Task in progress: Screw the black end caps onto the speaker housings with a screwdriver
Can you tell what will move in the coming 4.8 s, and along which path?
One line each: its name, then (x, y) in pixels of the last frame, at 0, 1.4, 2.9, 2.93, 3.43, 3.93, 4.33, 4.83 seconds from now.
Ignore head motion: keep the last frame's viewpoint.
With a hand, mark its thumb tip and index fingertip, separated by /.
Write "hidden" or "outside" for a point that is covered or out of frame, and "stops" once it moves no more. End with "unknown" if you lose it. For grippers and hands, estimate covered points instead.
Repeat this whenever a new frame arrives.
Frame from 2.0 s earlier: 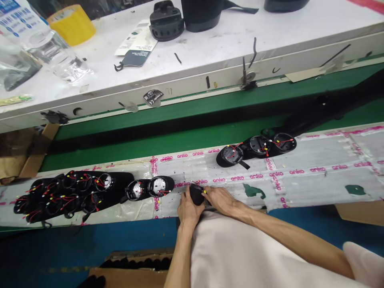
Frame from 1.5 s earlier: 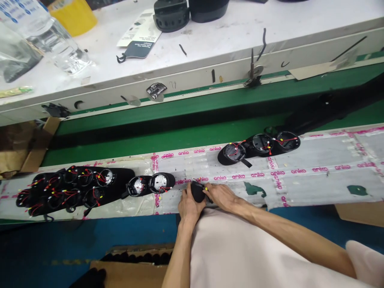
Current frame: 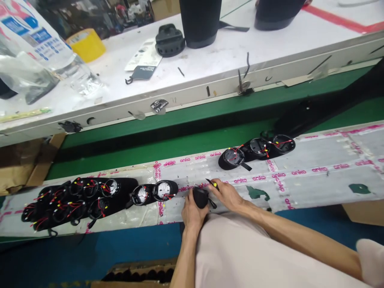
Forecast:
yellow and black utility knife: (215, 185) (235, 200) (211, 195) (211, 195) (210, 195) (208, 195) (221, 182) (224, 202)
black speaker housing with wires: (200, 200) (199, 217) (199, 202) (199, 202) (200, 201) (199, 202) (200, 202) (206, 212)
right hand: (210, 185)/(210, 181) (222, 187)/(220, 185) (211, 197)/(212, 196) (211, 197)/(212, 196) (210, 197)/(211, 196) (208, 197)/(209, 195) (215, 183)/(216, 185) (210, 186)/(207, 190)

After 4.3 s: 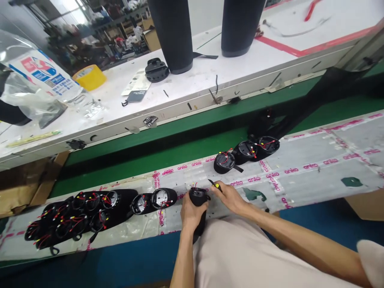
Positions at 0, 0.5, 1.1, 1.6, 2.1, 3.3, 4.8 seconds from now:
yellow and black utility knife: (217, 186) (220, 204) (220, 204) (209, 192) (205, 192) (206, 193) (210, 190)
black speaker housing with wires: (199, 208) (203, 215) (202, 224) (195, 208) (199, 206) stops
left hand: (206, 203)/(192, 190) (198, 202)/(187, 189) (200, 209)/(189, 194) (200, 195)/(189, 187) (200, 194)/(188, 188) (200, 194)/(188, 188) (202, 197)/(187, 188)
right hand: (211, 187)/(213, 190) (205, 189)/(203, 194) (208, 192)/(208, 193) (209, 195)/(209, 195) (205, 195)/(206, 193) (206, 196)/(207, 193) (208, 194)/(210, 193)

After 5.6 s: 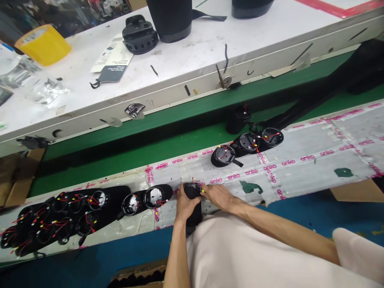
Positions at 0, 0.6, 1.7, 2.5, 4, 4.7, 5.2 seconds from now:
yellow and black utility knife: (203, 191) (203, 191) (191, 189) (210, 170) (211, 193) stops
black speaker housing with wires: (193, 204) (194, 202) (181, 189) (167, 178) stops
black speaker housing with wires: (223, 156) (223, 156) (223, 156) (221, 156) (198, 196) stops
left hand: (198, 198)/(183, 183) (198, 197)/(184, 182) (186, 201)/(166, 193) (165, 198)/(149, 194) (202, 203)/(192, 186) (204, 201)/(192, 187) (205, 199)/(193, 188)
right hand: (202, 193)/(203, 190) (203, 192)/(203, 189) (189, 195)/(190, 189) (208, 172)/(205, 165) (212, 195)/(214, 194) (212, 197)/(213, 195) (211, 200)/(211, 194)

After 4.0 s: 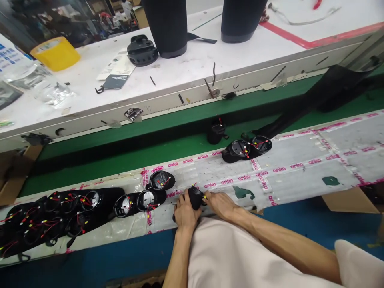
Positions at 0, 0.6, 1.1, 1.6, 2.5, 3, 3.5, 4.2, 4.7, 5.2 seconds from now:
left hand: (196, 208)/(186, 190) (197, 206)/(186, 191) (198, 204)/(187, 192) (201, 204)/(189, 187) (201, 203)/(190, 189) (202, 203)/(190, 189) (201, 203)/(189, 189) (201, 204)/(188, 190) (202, 205)/(189, 190) (199, 202)/(185, 190)

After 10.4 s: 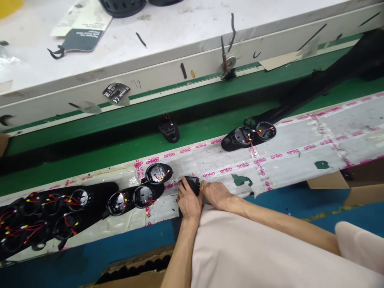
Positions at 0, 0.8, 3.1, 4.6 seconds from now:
yellow and black utility knife: (202, 188) (202, 188) (203, 191) (154, 136)
black speaker housing with wires: (191, 190) (191, 191) (192, 187) (170, 197)
black speaker housing with wires: (169, 129) (169, 129) (169, 129) (151, 139)
left hand: (199, 187)/(183, 178) (196, 188)/(181, 174) (197, 185)/(181, 175) (177, 195)/(159, 190)
right hand: (203, 190)/(204, 187) (200, 189)/(202, 188) (200, 192)/(202, 193) (155, 139)/(154, 138)

